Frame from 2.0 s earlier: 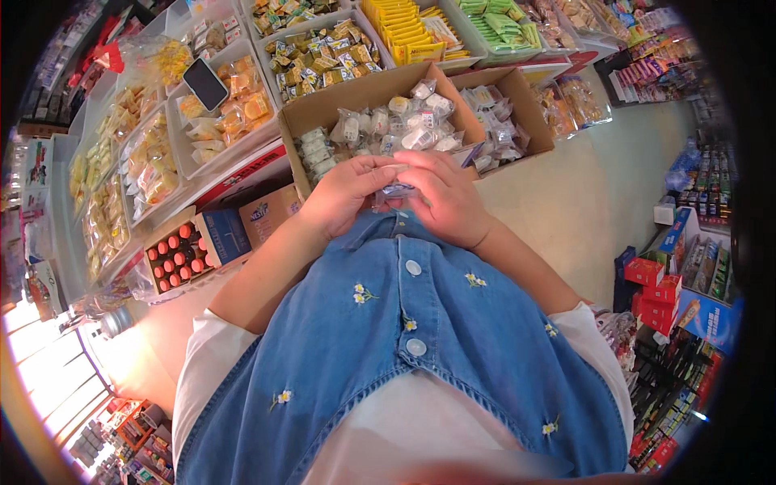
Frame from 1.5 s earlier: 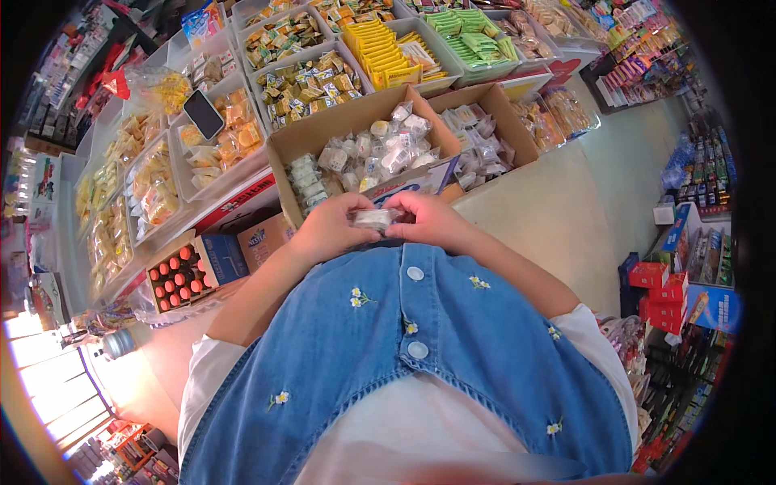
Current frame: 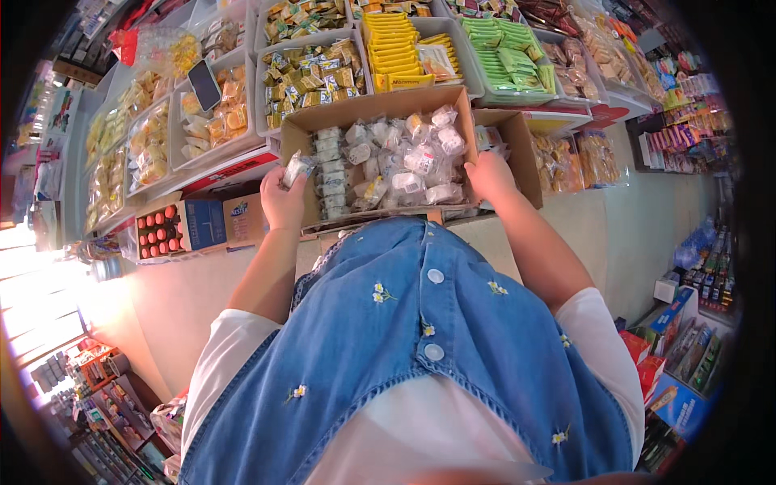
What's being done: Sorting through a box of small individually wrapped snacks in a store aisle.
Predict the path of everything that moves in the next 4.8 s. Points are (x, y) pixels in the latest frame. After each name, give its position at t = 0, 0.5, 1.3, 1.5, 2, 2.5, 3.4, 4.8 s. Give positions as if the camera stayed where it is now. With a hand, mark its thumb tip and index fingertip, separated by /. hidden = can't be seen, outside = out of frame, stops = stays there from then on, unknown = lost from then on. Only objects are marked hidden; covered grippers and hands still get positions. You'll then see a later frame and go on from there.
white wrapped snack with blue label: (297, 169) (297, 164) (288, 173) (292, 169) (292, 191) (308, 182) (331, 176) (357, 191)
left hand: (299, 176)/(285, 171) (298, 172)/(297, 161) (298, 183)/(294, 168) (302, 174)/(300, 168) (295, 189)/(297, 179) (310, 179)/(317, 170) (337, 184)/(339, 168) (368, 199)/(369, 177)
right hand: (466, 166)/(477, 168) (467, 169)/(482, 166) (483, 163)/(492, 163) (477, 143)/(489, 128) (399, 167)/(400, 166) (414, 155)/(410, 152) (410, 159)/(406, 159) (355, 179)/(357, 174)

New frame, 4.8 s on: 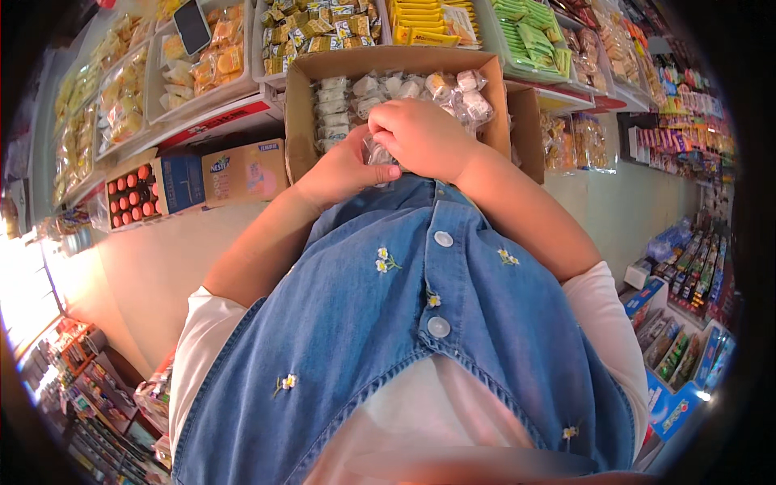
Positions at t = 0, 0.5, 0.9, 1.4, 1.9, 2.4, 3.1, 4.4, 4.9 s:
white wrapped snack with blue label: (381, 152) (349, 93) hidden hidden hidden hidden hidden hidden hidden
white wrapped snack with blue label: hidden hidden hidden hidden hidden (421, 101) (514, 155) (488, 182) (487, 182)
left hand: (396, 162)/(389, 136) (345, 110)/(348, 78) (330, 98)/(336, 79) (365, 100)/(387, 78) (382, 84)/(383, 80) (390, 80)/(389, 61) (408, 115)/(404, 88) (402, 136)/(405, 122) (406, 150)/(399, 134)
right hand: (383, 137)/(385, 132) (462, 167)/(465, 157) (461, 198)/(466, 180) (458, 195)/(463, 179) (463, 199)/(465, 188) (462, 180)/(460, 166) (516, 163)/(509, 151) (492, 186)/(487, 176) (492, 188)/(487, 176)

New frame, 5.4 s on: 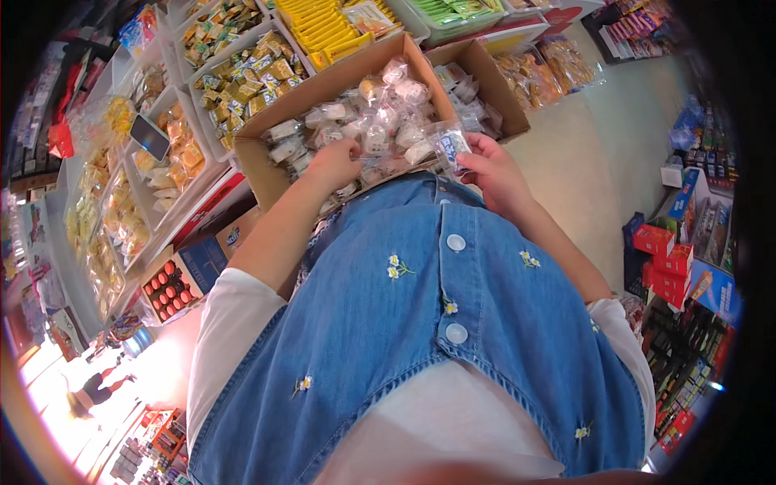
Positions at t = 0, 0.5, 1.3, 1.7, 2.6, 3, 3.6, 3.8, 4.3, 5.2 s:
white wrapped snack with blue label: (451, 147) (445, 145) (397, 143) (368, 154) (366, 164) (369, 167) (221, 191) (295, 170) hidden hidden
left hand: (362, 164)/(356, 152) (363, 174)/(349, 150) (363, 163)/(355, 138) (352, 177)/(347, 145) (381, 192)/(356, 150) (369, 209)/(347, 170) (240, 190)/(226, 174) (294, 185)/(278, 158) (301, 169)/(299, 158) (297, 176)/(283, 152)
right hand: (458, 155)/(454, 139) (448, 149)/(446, 135) (406, 158)/(396, 133) (382, 164)/(365, 135) (369, 186)/(346, 150) (372, 191)/(355, 159) (431, 171)/(424, 145) (453, 192)/(447, 181) (477, 209)/(472, 203) (476, 206)/(471, 201)

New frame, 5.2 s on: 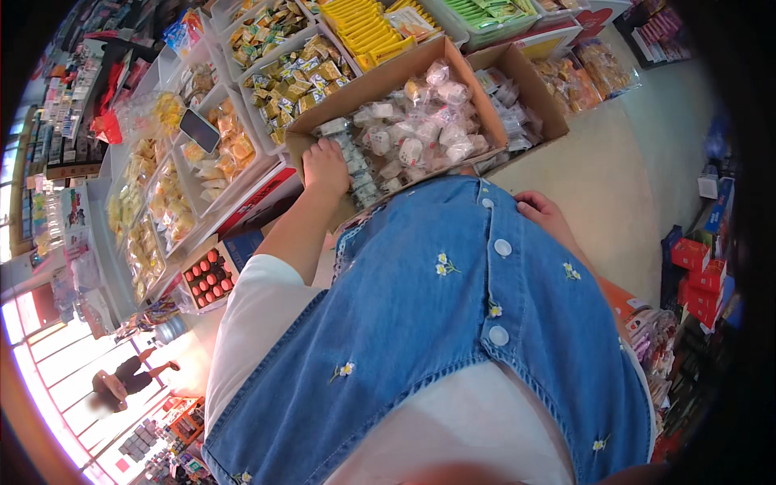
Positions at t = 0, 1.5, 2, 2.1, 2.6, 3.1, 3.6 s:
left hand: (344, 173)/(331, 149) (373, 181)/(378, 145) (404, 193)/(390, 183) (397, 184)/(384, 176) (379, 185)/(373, 179) (351, 320)/(344, 313) (347, 356)/(340, 350)
right hand: (517, 205)/(513, 201) (527, 202)/(522, 200) (540, 188)/(535, 184) (546, 182)/(540, 180) (499, 123)/(493, 121) (368, 148)/(355, 129) (388, 153)/(377, 125)

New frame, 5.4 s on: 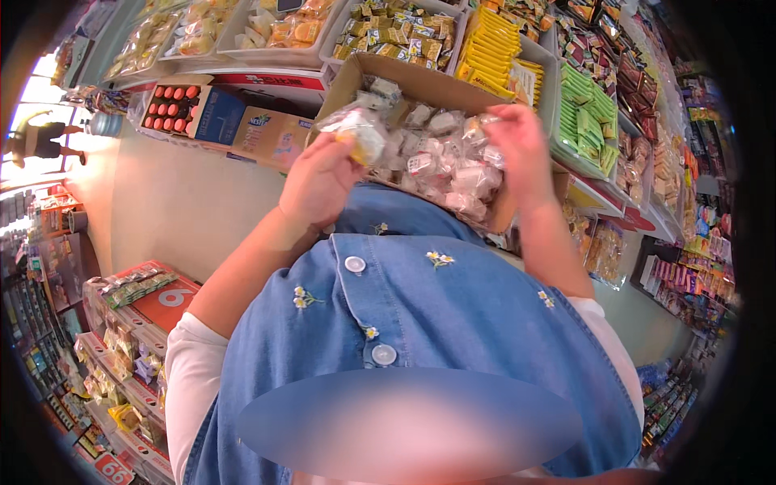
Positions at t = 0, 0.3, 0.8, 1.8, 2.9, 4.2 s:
white wrapped snacks with yellow labels: (358, 135) (348, 174) (349, 165) (352, 159) (372, 140) (347, 167)
left hand: (362, 138)/(377, 130) (326, 142)/(356, 155) (351, 157)/(361, 150) (344, 156)/(358, 138) (354, 159)/(359, 122) (362, 184)/(363, 154)
right hand: (473, 138)/(481, 130) (507, 121)/(510, 117) (492, 134)/(492, 128) (466, 139)/(481, 124) (384, 172)/(393, 114) (459, 117)/(464, 112)

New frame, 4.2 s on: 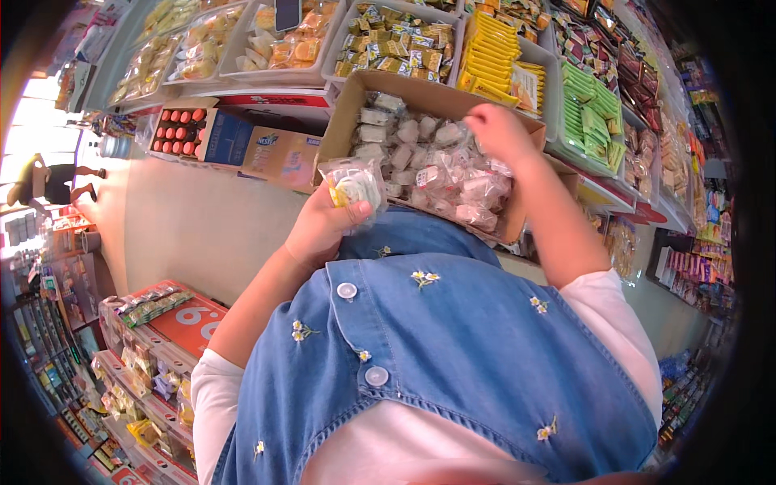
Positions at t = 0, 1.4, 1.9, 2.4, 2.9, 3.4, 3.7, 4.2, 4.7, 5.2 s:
white wrapped snacks with yellow labels: (356, 188) (377, 202) (346, 179) (351, 177) (270, 214) (243, 275) (242, 275) (240, 268) (239, 264) (241, 257)
left hand: (372, 205)/(371, 174) (356, 160)/(388, 154) (331, 164)/(363, 155) (354, 182)/(366, 166) (243, 221)/(272, 193) (223, 285)/(241, 256) (226, 287)/(245, 262) (224, 274)/(244, 253) (221, 271)/(241, 250) (225, 264)/(245, 242)
right hand: (464, 127)/(469, 121) (386, 198)/(355, 185) (367, 164)/(378, 119) (342, 213)/(352, 155) (408, 150)/(402, 131) (406, 144)/(401, 136) (377, 155)/(365, 144) (377, 145)/(367, 124) (378, 147)/(375, 112) (381, 150)/(402, 100)

